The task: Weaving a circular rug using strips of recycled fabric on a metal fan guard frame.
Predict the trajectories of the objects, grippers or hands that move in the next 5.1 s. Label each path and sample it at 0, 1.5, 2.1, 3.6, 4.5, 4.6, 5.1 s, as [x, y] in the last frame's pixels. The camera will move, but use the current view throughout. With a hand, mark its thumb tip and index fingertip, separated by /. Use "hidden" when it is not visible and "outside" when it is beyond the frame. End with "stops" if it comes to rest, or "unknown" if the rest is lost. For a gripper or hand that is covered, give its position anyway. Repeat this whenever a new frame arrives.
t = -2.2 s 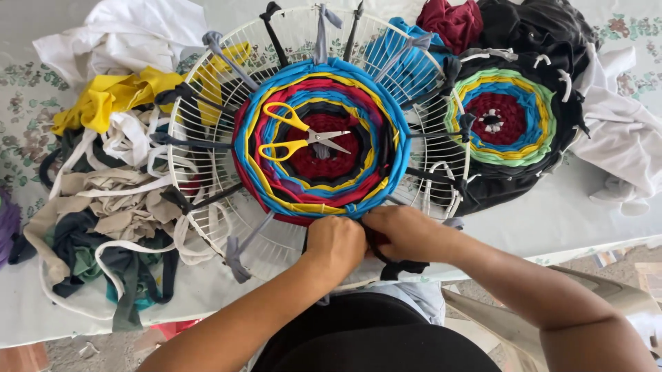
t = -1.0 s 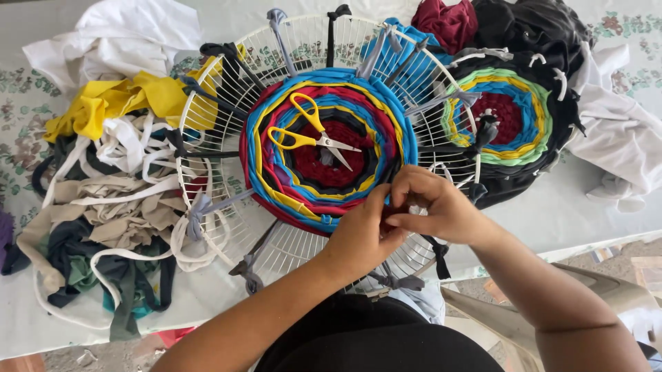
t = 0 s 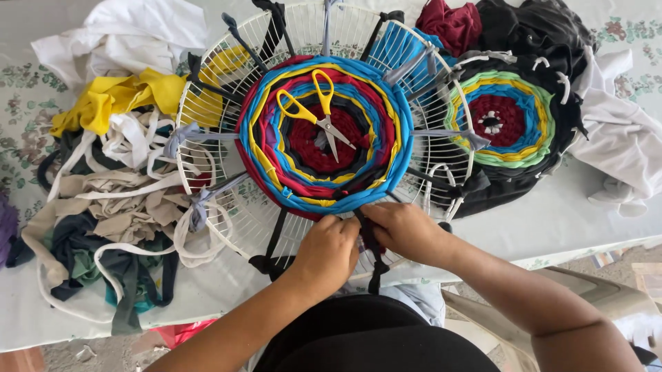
maroon cloth piece: [449, 25] [449, 25] [449, 25] outside [366, 92] [370, 97] [333, 109]
maroon weaving strip: [370, 238] [374, 223] [388, 210] [375, 160] [362, 171] [360, 172] [352, 179]
left hand: [355, 243]/[354, 233] [369, 240]/[362, 238] [360, 250]/[371, 226] [385, 171]/[383, 178] [309, 120]/[326, 127] [313, 128]/[322, 131] [270, 120]/[274, 119]
right hand: [374, 236]/[364, 219] [395, 221]/[380, 211] [394, 217]/[390, 211] [464, 31]/[473, 2] [322, 186]/[307, 162] [330, 188]/[315, 169] [403, 103]/[402, 72]

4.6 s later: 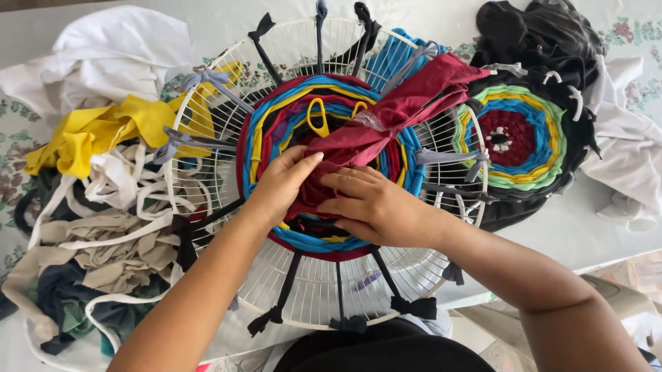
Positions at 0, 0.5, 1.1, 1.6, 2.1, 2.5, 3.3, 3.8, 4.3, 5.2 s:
maroon cloth piece: [381, 122] [338, 134] [315, 154] [372, 191] [510, 139] [580, 125] [496, 118] stops
small round woven rug with black edge: [511, 137] [511, 137] [511, 137] [511, 137] [511, 137] [526, 111] [512, 126] stops
maroon weaving strip: [373, 206] [365, 215] [365, 215] [365, 215] [377, 220] [377, 216] [378, 228] [366, 239] [376, 227] [363, 230]
left hand: [314, 153]/[324, 154] [267, 151]/[270, 148] [325, 176]/[309, 129] [381, 210]/[373, 164] [369, 232]/[371, 195] [373, 250]/[374, 218] [372, 259]/[369, 220] [251, 245]/[246, 236] [181, 232]/[184, 219] [333, 245]/[329, 214]
right hand: [340, 226]/[323, 207] [413, 120]/[412, 87] [347, 169]/[334, 151] [384, 209]/[371, 181] [497, 181]/[512, 131] [545, 145]/[558, 124] [398, 240]/[372, 202] [366, 245]/[336, 224] [372, 223]/[355, 208] [372, 232]/[354, 213]

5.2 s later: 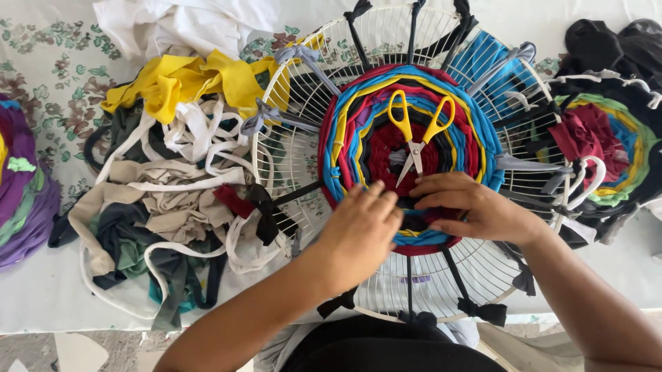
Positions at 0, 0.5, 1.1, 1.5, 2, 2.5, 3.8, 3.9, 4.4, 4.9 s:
yellow fabric strip bundle: [191, 84] [191, 84] [214, 83] [326, 147] [374, 137] [363, 142] [177, 119] [296, 145] [298, 127] [222, 103]
bunch of white fabric strips: [194, 131] [194, 131] [194, 131] [226, 135] [227, 124] [277, 159] [322, 213] [331, 219] [390, 184] [401, 179]
left hand: [391, 235]/[393, 204] [393, 243]/[395, 222] [225, 75]/[217, 69] [421, 196]/[429, 177] [235, 145]/[226, 94] [266, 150]/[258, 129] [210, 111]/[166, 85] [318, 164]/[292, 105] [285, 126]/[285, 104] [203, 111]/[181, 81]
right hand: [432, 229]/[417, 207] [442, 226]/[427, 201] [445, 217]/[432, 198] [397, 191]/[388, 142] [427, 155]/[424, 116] [376, 163]/[369, 149] [368, 231]/[347, 203] [377, 221]/[361, 213] [461, 188]/[449, 183] [466, 177]/[453, 160]

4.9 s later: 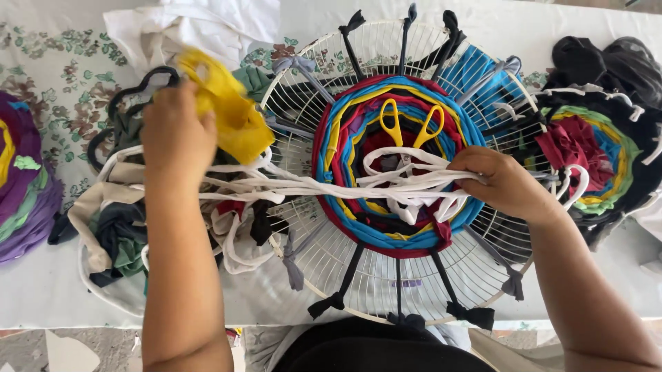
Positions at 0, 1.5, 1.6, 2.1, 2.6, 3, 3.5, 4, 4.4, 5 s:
yellow fabric strip bundle: [228, 109] [219, 140] stops
bunch of white fabric strips: [398, 186] [346, 191] [343, 190] [351, 185] [386, 196] stops
sage green fabric strip bundle: [251, 83] [251, 83] [251, 83] [256, 88] [358, 98] [422, 84] [377, 149] [411, 136] [512, 102] [405, 162]
small blue fabric scrap: hidden hidden hidden hidden hidden [270, 110] [248, 145] [330, 152] [330, 152] [343, 147]
dark slate grey fabric strip: [119, 225] [134, 210] [158, 198] [139, 239] stops
left hand: [209, 115]/[189, 86] [119, 202]/[116, 204] [163, 174]/[158, 173] [244, 86]/[245, 80] [373, 116]/[365, 107] [278, 120]/[274, 109] [373, 133]/[371, 120] [259, 112]/[258, 108] [262, 110]/[254, 110] [369, 105]/[379, 81]
right hand: [462, 185]/[449, 169] [375, 216]/[355, 190] [367, 221]/[345, 202] [370, 238]/[356, 225] [332, 149]/[323, 117] [542, 67]/[516, 78] [372, 154]/[363, 112] [439, 121]/[423, 132] [605, 55]/[560, 88] [405, 153]/[423, 70]

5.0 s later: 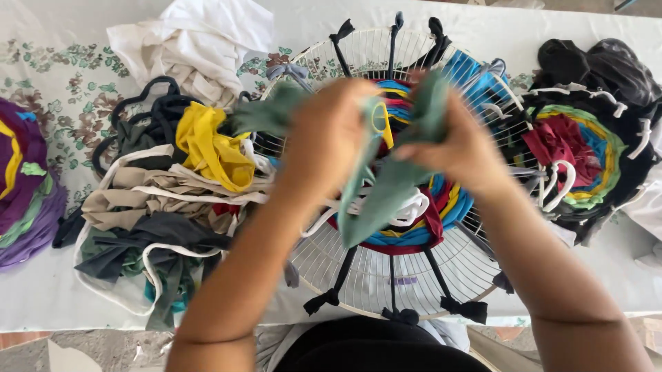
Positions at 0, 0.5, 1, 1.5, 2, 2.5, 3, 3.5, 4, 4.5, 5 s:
bunch of white fabric strips: [398, 209] [398, 209] [329, 170] [354, 171] [171, 114] [167, 146] stops
sage green fabric strip bundle: [398, 165] [577, 94] [454, 142] [517, 120] [456, 150] [402, 153] [367, 128] [324, 124] [335, 136] [322, 129] [281, 117]
small blue fabric scrap: [339, 151] [349, 148] [163, 49] [131, 190] stops
left hand: [363, 111]/[372, 88] [335, 181]/[335, 141] [172, 86]/[163, 66] [331, 215]/[340, 163] [178, 136]/[155, 118] [399, 157]/[387, 100] [347, 116]/[348, 87] [292, 87]/[301, 68] [313, 98]/[316, 77] [296, 95]/[298, 70] [252, 82]/[247, 56]
right hand: [399, 157]/[415, 76] [648, 58]/[612, 58] [448, 113]/[439, 106] [536, 80]/[528, 69] [458, 108]/[450, 100] [380, 146]/[373, 116] [418, 128]/[406, 85] [385, 167]/[377, 129] [376, 172]/[386, 136] [378, 163]/[373, 141] [394, 153]/[384, 147]

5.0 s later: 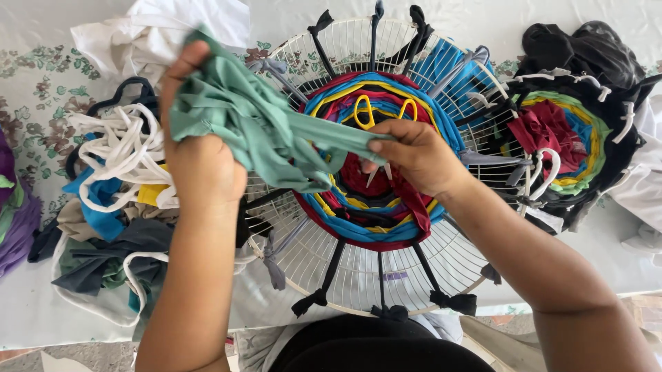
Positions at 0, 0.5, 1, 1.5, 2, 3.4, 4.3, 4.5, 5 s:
sage green fabric strip bundle: [248, 119] [299, 191] [314, 205] [283, 192] [282, 191] [278, 185] [297, 197] [282, 193] [279, 192]
left hand: [214, 84]/[207, 57] [317, 199]/[342, 155] [320, 157]/[310, 128] [389, 169]/[390, 161] [386, 172]/[387, 165] [390, 176]/[384, 160] [344, 191]/[350, 200] [376, 185]/[380, 179] [374, 192]/[375, 179]
right hand: [374, 147]/[364, 142] [397, 147]/[387, 139] [407, 144]/[403, 135] [413, 153]/[404, 146] [403, 158]/[398, 150] [399, 159]/[392, 152] [402, 181]/[393, 165] [399, 182]/[392, 170] [392, 166]/[387, 142]

